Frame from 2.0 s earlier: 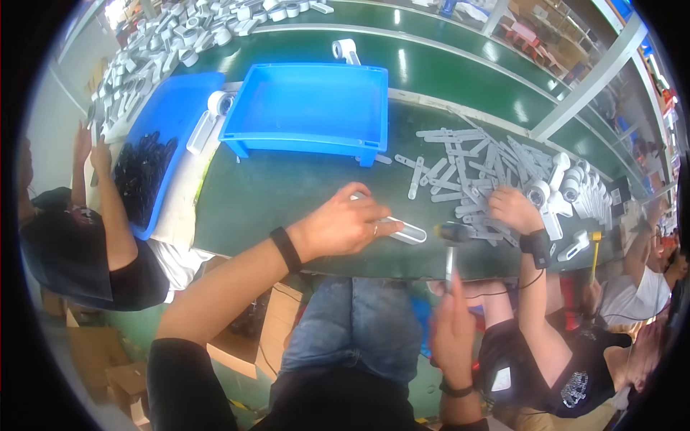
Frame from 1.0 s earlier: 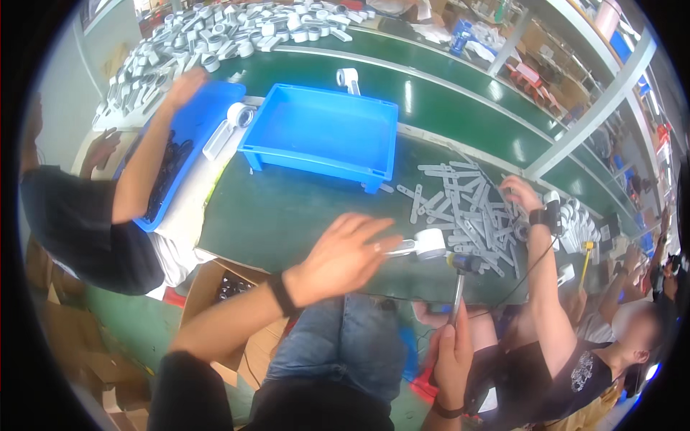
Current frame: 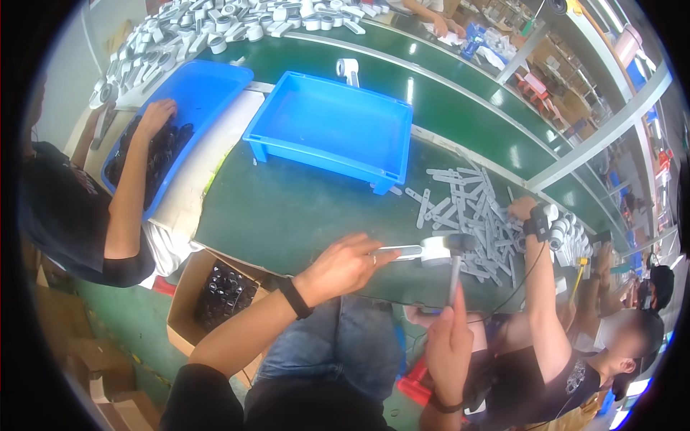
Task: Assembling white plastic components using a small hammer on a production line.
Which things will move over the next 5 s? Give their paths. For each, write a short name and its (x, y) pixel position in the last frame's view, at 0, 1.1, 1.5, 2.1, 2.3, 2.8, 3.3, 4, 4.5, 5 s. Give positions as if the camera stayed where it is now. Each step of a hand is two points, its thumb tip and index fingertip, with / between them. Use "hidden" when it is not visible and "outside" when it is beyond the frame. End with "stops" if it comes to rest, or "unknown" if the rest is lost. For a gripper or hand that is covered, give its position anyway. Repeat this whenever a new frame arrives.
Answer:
small hammer with black grip: (454, 280) (412, 284) (411, 286) (454, 285) (449, 283) (468, 243) (428, 251) (414, 254) stops
white handheld fan housing: (415, 251) (416, 251) (413, 253) (421, 252) (419, 249) (279, 245) hidden hidden hidden hidden
left hand: (375, 265)/(397, 251) (385, 265)/(364, 198) (388, 266)/(362, 199) (385, 264)/(406, 248) (387, 261)/(402, 250) (249, 273)/(251, 257) (255, 191)/(247, 149) (374, 256)/(384, 230) (369, 253)/(382, 236) (364, 253)/(379, 237)
right hand: (443, 312)/(454, 285) (408, 307)/(421, 276) (403, 320)/(418, 286) (444, 313)/(454, 287) (438, 311)/(447, 285) (459, 267)/(462, 251) (419, 275)/(431, 249) (570, 228)/(578, 212) (548, 269)/(560, 244) (546, 261)/(547, 246)

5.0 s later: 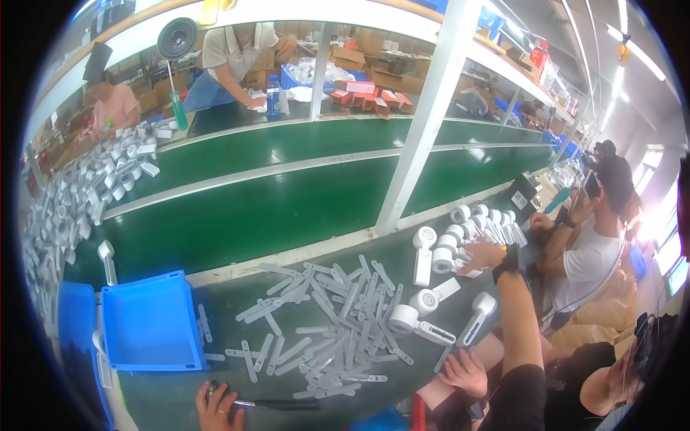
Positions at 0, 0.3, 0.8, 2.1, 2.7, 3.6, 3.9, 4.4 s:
first bunch of white fan housings: (457, 246) (462, 250) (456, 246) (137, 306) (146, 326) stops
second bunch of white fan housings: (499, 227) (499, 227) (499, 227) (499, 227) (499, 227) (491, 226) (492, 226) (476, 231)
left hand: (236, 410)/(235, 395) (237, 407)/(236, 393) (240, 408)/(237, 394) (261, 403)/(257, 379) (253, 404)/(247, 387) (238, 412)/(234, 396) (238, 410)/(235, 394) (242, 407)/(238, 391)
right hand: (461, 280)/(458, 255) (463, 274)/(467, 246) (452, 267)/(467, 243) (142, 336)/(148, 308) (290, 312)/(295, 293) (478, 252)/(502, 227) (484, 250)/(500, 232) (467, 253)/(485, 245)

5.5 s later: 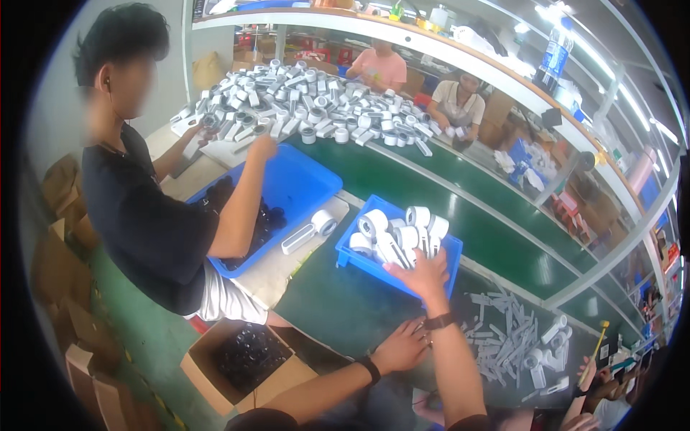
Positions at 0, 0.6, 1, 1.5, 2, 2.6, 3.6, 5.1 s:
small hammer with black grip: (444, 352) (444, 352) (444, 352) (440, 350) (487, 377) (481, 376) (445, 369) (443, 359)
second bunch of white fan housings: (404, 237) (415, 251) stops
white handheld fan housing: (436, 237) (469, 251) (409, 345) (398, 353) (419, 359) (419, 359) (412, 355) (416, 351)
grey plastic cover strip: hidden hidden hidden (458, 315) (458, 329) (463, 325) (416, 358) (421, 360)
left hand: (424, 352)/(428, 339) (427, 349)/(435, 335) (390, 352)/(394, 317) (381, 354)/(396, 336) (454, 325)/(466, 320) (454, 319)/(454, 319) (404, 360)/(424, 336) (413, 359)/(427, 358)
right hand: (394, 267)/(418, 251) (474, 276)/(476, 261) (428, 366)/(428, 347) (444, 360)/(448, 350) (486, 366)/(474, 369) (478, 366)/(472, 360) (430, 365)/(429, 359) (430, 361)/(426, 358)

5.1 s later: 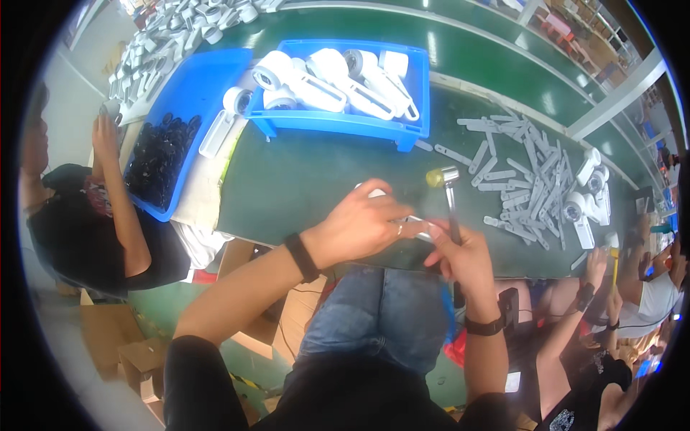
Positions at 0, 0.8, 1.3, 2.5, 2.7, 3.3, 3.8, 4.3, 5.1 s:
small hammer with black grip: (453, 221) (495, 264) (470, 258) (475, 238) (467, 236) (486, 249) (459, 246) (475, 261) (468, 218)
white handheld fan housing: (404, 219) (429, 217) (424, 216) (443, 212) (445, 213) (437, 215) (440, 218) (438, 216) hidden
grey plastic cover strip: (420, 230) (447, 225) (438, 223) (428, 214) (429, 216) (421, 216) (424, 221) (424, 218) hidden
white handheld fan housing: (300, 83) (300, 83) (300, 83) (300, 83) (300, 83) (300, 83) (300, 83) (300, 83) (426, 225)
left hand: (406, 232)/(426, 227) (418, 224)/(437, 220) (421, 227)/(437, 218) (407, 239)/(424, 220) (407, 238)/(424, 219) (411, 233)/(382, 171) (412, 234)/(369, 167) (414, 232)/(376, 167) (414, 232)/(419, 190)
right hand: (434, 228)/(429, 224) (475, 289)/(491, 254) (468, 286)/(481, 254) (471, 272)/(484, 235) (466, 269)/(478, 232) (474, 288)/(489, 246) (443, 286)/(451, 250) (448, 282)/(465, 252) (454, 245)/(455, 222)

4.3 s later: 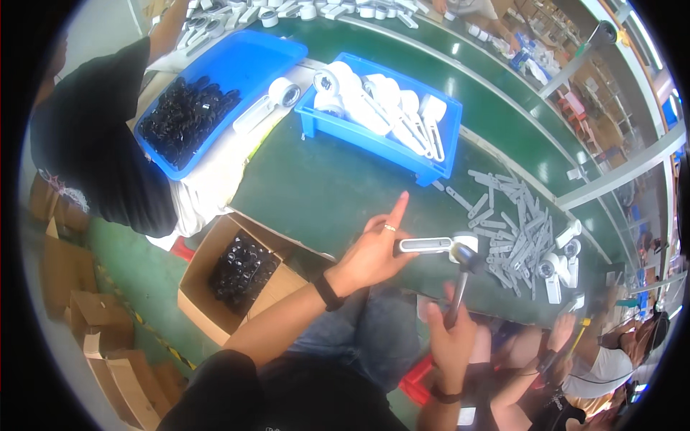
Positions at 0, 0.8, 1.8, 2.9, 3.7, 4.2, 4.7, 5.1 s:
small hammer with black grip: (458, 291) (456, 255) (495, 269) (497, 276) (463, 260) (468, 256) (481, 263) (469, 301)
white handheld fan housing: (356, 99) (427, 251) (460, 258) (460, 258) (430, 252) (436, 252) stops
grey plastic cover strip: hidden hidden (467, 187) (473, 260) (434, 259) (440, 263) (444, 264) (446, 264)
left hand: (411, 256)/(396, 193) (412, 256)/(425, 221) (458, 186)/(457, 184) (464, 242)/(463, 239) (418, 259)/(441, 233) (412, 260)/(436, 256) (419, 259)/(440, 259) (419, 259)/(438, 258)
right hand: (433, 304)/(450, 282) (440, 275)/(445, 257) (480, 269)/(473, 272) (478, 276)/(479, 262) (448, 272)/(446, 265) (448, 268)/(441, 262) (467, 286)/(469, 270) (456, 322)/(468, 296)

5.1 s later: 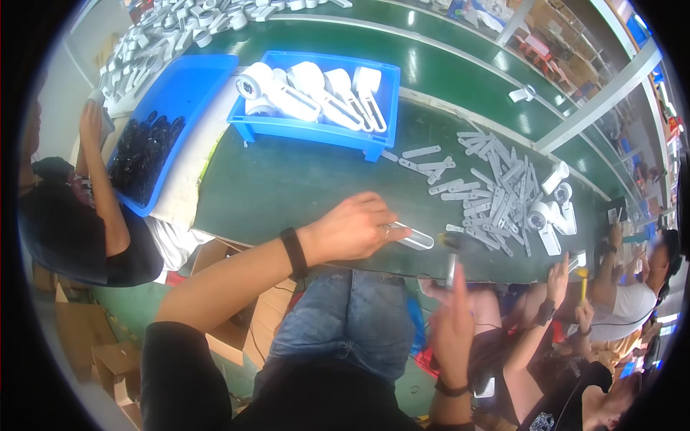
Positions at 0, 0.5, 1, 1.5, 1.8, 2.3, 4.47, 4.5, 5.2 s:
small hammer with black grip: (451, 272) (435, 268) (462, 276) (433, 244) (427, 247) (408, 246) (432, 231) (433, 229) (466, 232)
white handheld fan housing: (399, 232) (393, 232) (394, 215) (394, 210) (395, 209) (387, 213) hidden hidden hidden
grey plastic cover strip: (415, 237) (407, 237) (384, 228) (382, 213) (385, 216) (374, 220) hidden hidden hidden
white handheld fan housing: (277, 92) (277, 92) (277, 92) (277, 92) (277, 92) (277, 92) (252, 109) (255, 125) (305, 209)
left hand: (385, 238)/(405, 233) (389, 235)/(405, 229) (375, 236)/(395, 212) (359, 230)/(377, 215) (362, 229)/(376, 200) (365, 233)/(338, 167) (247, 118)/(243, 81) (244, 135)/(236, 99) (420, 154)/(422, 151)
right hand: (440, 297)/(449, 266) (434, 295)/(446, 264) (451, 306)/(463, 273) (431, 279)/(442, 243) (424, 283)/(435, 246) (408, 280)/(417, 243) (419, 241)/(421, 239) (419, 241)/(421, 241) (453, 232)/(448, 240)

